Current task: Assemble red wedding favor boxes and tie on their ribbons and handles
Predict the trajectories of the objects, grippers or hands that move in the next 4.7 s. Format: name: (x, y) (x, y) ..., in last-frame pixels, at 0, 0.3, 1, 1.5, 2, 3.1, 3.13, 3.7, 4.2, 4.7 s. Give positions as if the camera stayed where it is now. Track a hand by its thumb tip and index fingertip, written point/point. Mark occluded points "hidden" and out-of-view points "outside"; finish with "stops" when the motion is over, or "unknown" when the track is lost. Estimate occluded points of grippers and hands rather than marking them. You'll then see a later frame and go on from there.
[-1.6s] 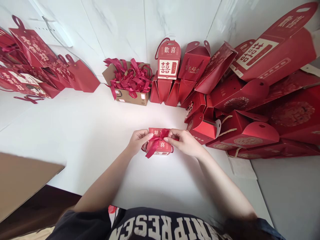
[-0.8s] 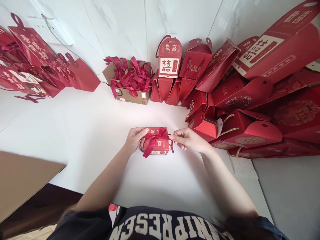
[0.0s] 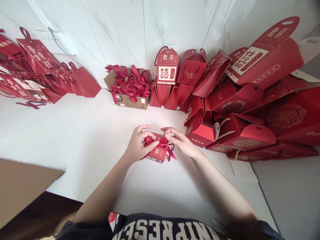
small red favor box with ribbon bow: (157, 148) (156, 149) (157, 147) (156, 148) (156, 149) (157, 148) (157, 148) (158, 153) (159, 155) (154, 150)
left hand: (156, 141)/(155, 140) (156, 143)/(155, 144) (145, 133)/(146, 133) (150, 137)/(143, 143) (149, 137)/(142, 144) (150, 139)/(143, 146) (150, 139)/(143, 147) (152, 145)/(144, 152) (152, 148)/(144, 153) (146, 141)/(139, 148)
right hand: (166, 135)/(165, 139) (160, 140)/(163, 143) (162, 131)/(159, 132) (162, 137)/(168, 140) (161, 137)/(163, 133) (164, 139)/(165, 146) (164, 138)/(164, 145) (163, 136)/(161, 145) (162, 142)/(165, 150) (169, 135)/(171, 140)

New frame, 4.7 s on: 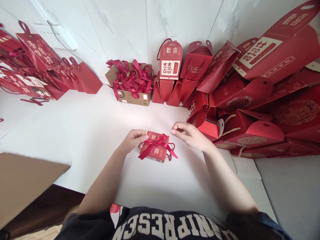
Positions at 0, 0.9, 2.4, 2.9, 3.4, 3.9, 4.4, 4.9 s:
left hand: (148, 137)/(141, 144) (148, 136)/(140, 143) (153, 139)/(144, 146) (152, 138)/(140, 144) (150, 135)/(140, 143) (149, 135)/(145, 143) (152, 136)/(143, 144) (152, 133)/(149, 145)
right hand: (172, 131)/(174, 136) (170, 141)/(170, 138) (165, 138)/(168, 145) (166, 139)/(171, 145) (166, 135)/(169, 140) (163, 143)/(166, 143) (166, 138)/(174, 146) (176, 137)/(179, 144)

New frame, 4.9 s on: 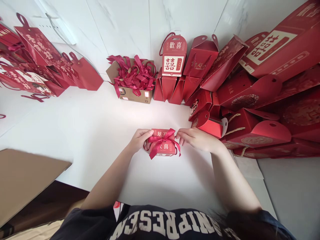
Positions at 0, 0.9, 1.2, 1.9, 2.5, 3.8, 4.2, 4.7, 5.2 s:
small red favor box with ribbon bow: (163, 142) (162, 143) (163, 142) (158, 141) (157, 141) (158, 140) (157, 140) (158, 138) (157, 135)
left hand: (153, 131)/(150, 143) (156, 135)/(146, 143) (156, 134)/(148, 143) (151, 130)/(143, 140) (150, 130)/(142, 140) (151, 130)/(142, 139) (150, 130)/(142, 139) (150, 128)/(143, 139) (148, 126)/(144, 138)
right hand: (178, 135)/(181, 143) (169, 138)/(175, 144) (172, 140)/(174, 144) (178, 135)/(177, 137) (176, 143)/(177, 145) (168, 138)/(171, 147) (167, 133)/(175, 142) (168, 129)/(173, 138) (167, 126)/(170, 136)

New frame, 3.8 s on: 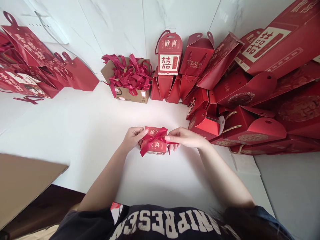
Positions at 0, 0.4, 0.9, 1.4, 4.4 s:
small red favor box with ribbon bow: (155, 141) (155, 140) (155, 138) (154, 135) (88, 104)
left hand: (148, 131)/(140, 140) (147, 130)/(139, 140) (147, 128)/(140, 139) (145, 127)/(141, 138) (98, 114)/(71, 108)
right hand: (165, 138)/(169, 147) (164, 133)/(172, 141) (165, 128)/(170, 138) (164, 126)/(167, 135) (164, 127)/(164, 134)

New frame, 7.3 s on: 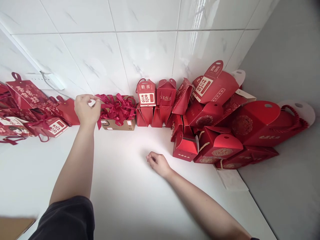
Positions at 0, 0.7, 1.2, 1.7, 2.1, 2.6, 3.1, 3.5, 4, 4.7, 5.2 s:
tan handle strap with gold studs: (92, 103) (156, 140) (145, 167) (145, 167) (145, 167) (145, 167) (146, 168) (145, 177) (147, 178) stops
red favor box with wedding couple picture: (177, 127) (177, 127) (177, 127) (175, 130) (169, 133) (155, 139) (149, 139) (150, 144) (150, 149) (148, 158) (149, 151)
left hand: (98, 99)/(97, 99) (156, 130)/(153, 135) (144, 124)/(142, 127) (154, 134)/(151, 140) (160, 137)/(157, 142) (155, 136)/(151, 129) (145, 130)/(145, 133) (147, 142)/(149, 133) (145, 145)/(142, 154) (144, 150)/(142, 162) (142, 147)/(141, 150)
right hand: (148, 157)/(150, 163) (164, 139)/(157, 146) (165, 145)/(163, 148) (182, 125)/(179, 123) (167, 123)/(168, 123) (156, 130)/(155, 131) (147, 168)/(150, 164) (152, 180)/(147, 178) (158, 168)/(157, 162) (163, 180)/(159, 175) (159, 178)/(153, 173)

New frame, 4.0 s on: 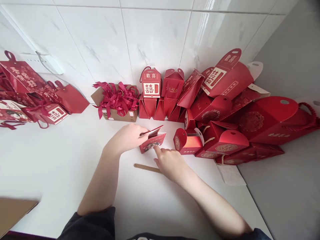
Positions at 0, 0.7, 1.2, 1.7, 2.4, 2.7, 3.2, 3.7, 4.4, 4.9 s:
tan handle strap with gold studs: (149, 168) (149, 168) (149, 168) (146, 174) (157, 148) (157, 145) (163, 138) (165, 138) (166, 140) (165, 143)
red favor box with wedding couple picture: (153, 141) (150, 149) (151, 142) (151, 145) (149, 133) stops
left hand: (148, 136)/(144, 145) (147, 141)/(144, 152) (145, 138)/(143, 141) (148, 135)/(154, 130) (155, 138)/(162, 128) (157, 138)/(162, 134) (159, 142)/(166, 137) (162, 141)/(168, 135) (160, 144)/(168, 137) (162, 146)/(164, 141)
right hand: (159, 160)/(158, 154) (164, 171)/(160, 167) (160, 169)/(154, 164) (157, 178)/(154, 177) (157, 152)/(159, 154) (158, 153)/(158, 154) (166, 142)/(166, 140) (172, 140)/(168, 140) (171, 142)/(168, 142) (177, 140)/(174, 140)

